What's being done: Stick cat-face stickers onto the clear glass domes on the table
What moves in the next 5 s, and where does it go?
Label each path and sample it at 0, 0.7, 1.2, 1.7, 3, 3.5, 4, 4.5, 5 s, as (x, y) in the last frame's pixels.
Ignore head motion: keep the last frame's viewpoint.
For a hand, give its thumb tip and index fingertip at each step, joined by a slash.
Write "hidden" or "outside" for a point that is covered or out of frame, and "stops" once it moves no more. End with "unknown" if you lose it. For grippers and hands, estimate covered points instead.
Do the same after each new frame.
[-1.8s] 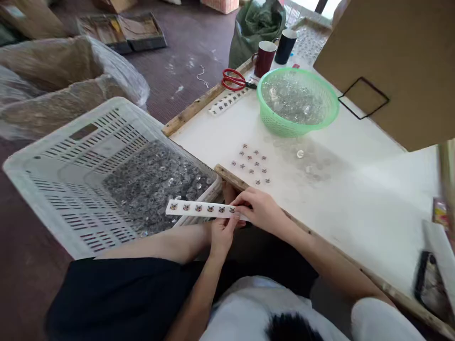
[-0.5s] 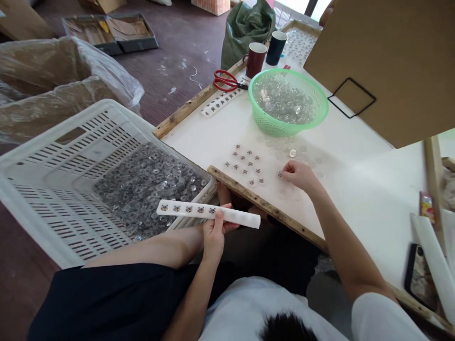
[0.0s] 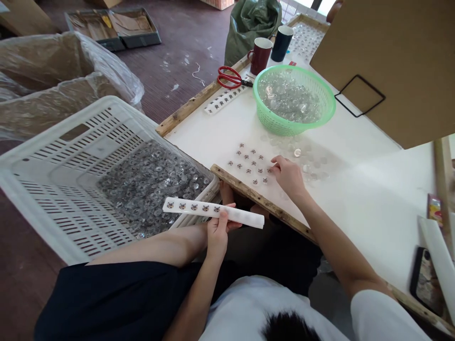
white cat-face sticker strip: (213, 211) (216, 211) (213, 208) (222, 211) (225, 208) (225, 206) (225, 208) (228, 211) (239, 217)
cat-face sticker: (217, 209) (219, 209) (227, 208) (237, 213) (270, 188) stops
cat-face sticker: (205, 208) (208, 207) (215, 207) (227, 211) (233, 211) (235, 210) (235, 214) (238, 214) (263, 199)
cat-face sticker: (194, 207) (196, 207) (203, 206) (215, 209) (224, 206) (227, 204) (227, 209) stops
cat-face sticker: (182, 206) (184, 205) (191, 204) (203, 207) (214, 201) (219, 198) (219, 204) stops
cat-face sticker: (170, 205) (172, 205) (179, 204) (192, 206) (204, 197) (210, 193) (209, 199) stops
left hand: (225, 211)/(233, 206) (226, 212)/(232, 203) (217, 210)/(222, 199) (229, 214)/(232, 204) (233, 215)/(229, 198) (230, 212)/(233, 203) (231, 213)/(235, 212) (231, 215)/(232, 209) (229, 212)/(231, 205)
right hand: (275, 168)/(271, 164) (264, 177)/(260, 177) (239, 213)/(237, 214) (240, 210)/(239, 214) (239, 209)/(235, 207) (238, 213)/(234, 208) (240, 214)/(238, 213) (241, 215)/(239, 215) (267, 202)/(267, 204)

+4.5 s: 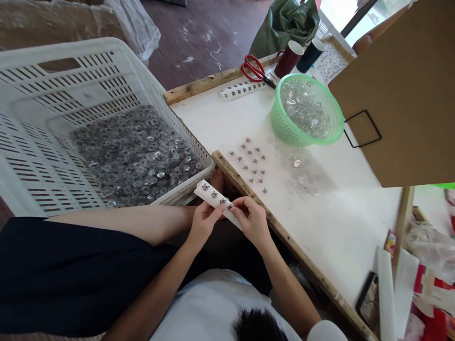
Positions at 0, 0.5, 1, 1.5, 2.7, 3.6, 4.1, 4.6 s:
white cat-face sticker strip: (220, 201) (229, 209) (234, 212) (234, 212) (232, 209) (235, 211) (223, 199) (222, 200)
cat-face sticker: (230, 207) (260, 198) (297, 188) (293, 202) (283, 166) hidden hidden hidden
left hand: (224, 206)/(225, 200) (222, 202)/(224, 196) (225, 204)/(226, 197) (226, 203)/(227, 197) (223, 201)/(225, 196) (228, 204)/(226, 191) (231, 207)/(228, 199) (236, 213)/(233, 200)
right hand: (233, 208)/(231, 207) (263, 201)/(263, 203) (298, 188)/(299, 191) (295, 201)/(297, 205) (285, 165)/(286, 167) (259, 177)/(256, 172) (226, 197)/(227, 197) (227, 202)/(224, 198)

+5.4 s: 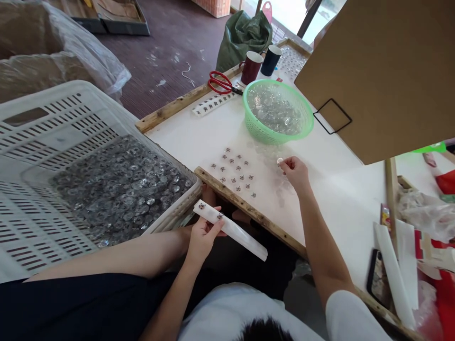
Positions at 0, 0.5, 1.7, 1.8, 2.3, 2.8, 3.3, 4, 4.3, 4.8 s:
white cat-face sticker strip: (230, 228) (230, 227) (210, 218) (210, 218) (228, 232) (231, 230) stops
cat-face sticker: (279, 161) (271, 168) hidden hidden hidden hidden hidden hidden hidden hidden
cat-face sticker: (201, 206) (201, 207) (203, 211) (203, 212) (207, 213) (207, 210) stops
left hand: (224, 221)/(220, 209) (223, 220)/(219, 208) (225, 225)/(220, 218) (226, 226)/(220, 219) (228, 227)/(224, 221) (229, 224)/(225, 218) stops
right hand: (280, 162)/(282, 165) (272, 169)/(271, 169) (207, 211)/(209, 212) (208, 212)/(210, 214) (219, 209)/(219, 203) (277, 185)/(273, 180) (285, 180)/(279, 173) (264, 198)/(260, 194) (270, 188)/(263, 184) (285, 186)/(282, 182)

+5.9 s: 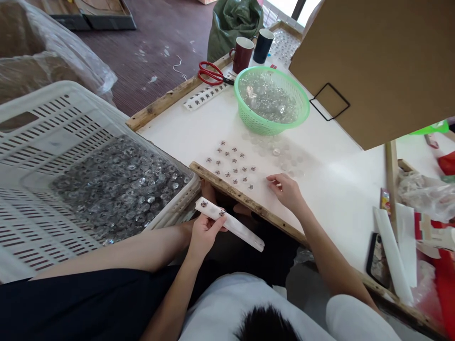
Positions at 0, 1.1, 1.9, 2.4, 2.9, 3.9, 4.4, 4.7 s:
cat-face sticker: (222, 213) (221, 214) (221, 214) (222, 214) (222, 216) (269, 184) (250, 185) (246, 183)
right hand: (271, 184)/(267, 181) (278, 192)/(277, 190) (240, 179)/(235, 182) (242, 188)/(238, 189) (228, 215)/(226, 217) (271, 184)/(272, 186) (253, 185)/(250, 182) (245, 184)/(241, 186)

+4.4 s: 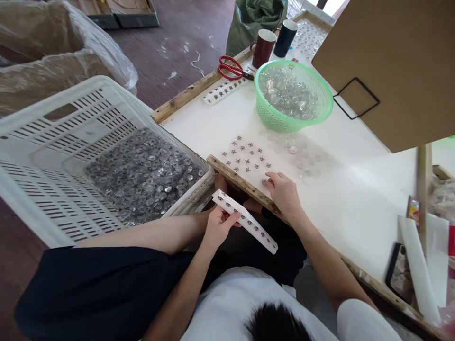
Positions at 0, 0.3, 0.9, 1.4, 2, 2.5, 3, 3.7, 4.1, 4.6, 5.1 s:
white cat-face sticker strip: (245, 219) (244, 219) (243, 222) (246, 220) (245, 218) (245, 218) (247, 218) (225, 239) (227, 243) (239, 212) (244, 212)
cat-face sticker: hidden hidden (226, 202) (283, 169) (274, 171) stops
left hand: (241, 213)/(237, 210) (240, 213)/(235, 211) (243, 215)/(240, 212) (243, 215)/(239, 212) (243, 213)/(239, 211) (241, 214)/(238, 211) (243, 213)/(240, 210) (207, 206)/(211, 205) (214, 206)/(218, 204) (237, 208)/(231, 201) (243, 207)/(237, 198)
right hand: (268, 180)/(264, 178) (260, 179)/(256, 180) (231, 201)/(230, 204) (282, 167)/(286, 170) (277, 172)/(278, 173) (293, 173)/(291, 169) (282, 188)/(281, 183) (254, 210)/(248, 207) (242, 216)/(238, 212) (242, 208)/(245, 211) (425, 209)/(417, 211)

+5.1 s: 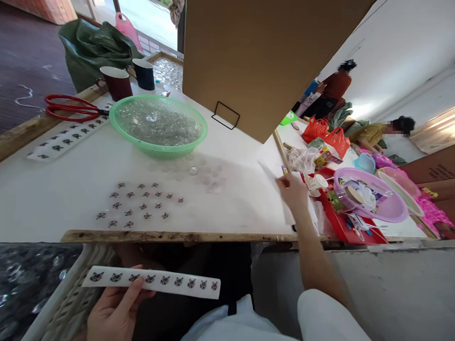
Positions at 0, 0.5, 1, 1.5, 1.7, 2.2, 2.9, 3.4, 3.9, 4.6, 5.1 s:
white cat-face sticker strip: (152, 280) (158, 277) (158, 277) (57, 318) (46, 329) (15, 334) (47, 306) (55, 303) (67, 297) (65, 300) (71, 296)
cat-face sticker: (214, 286) (216, 285) (212, 273) (167, 261) (160, 265) (152, 253) (186, 217) (170, 222) stops
left hand: (147, 277)/(138, 268) (153, 274)/(144, 267) (132, 280)/(125, 273) outside/(5, 327) (109, 295)/(112, 272) (121, 275)/(122, 261) (124, 270)/(129, 259) (127, 269)/(131, 259) (133, 266)/(136, 259) stops
right hand: (279, 181)/(278, 184) (297, 196)/(301, 197) (251, 200)/(251, 197) (158, 272)/(153, 269) (150, 275)/(143, 273) (162, 248)/(157, 253) (189, 214)/(192, 216) (181, 212)/(179, 206) (206, 197)/(204, 199) (220, 196)/(223, 194) (212, 190)/(217, 185)

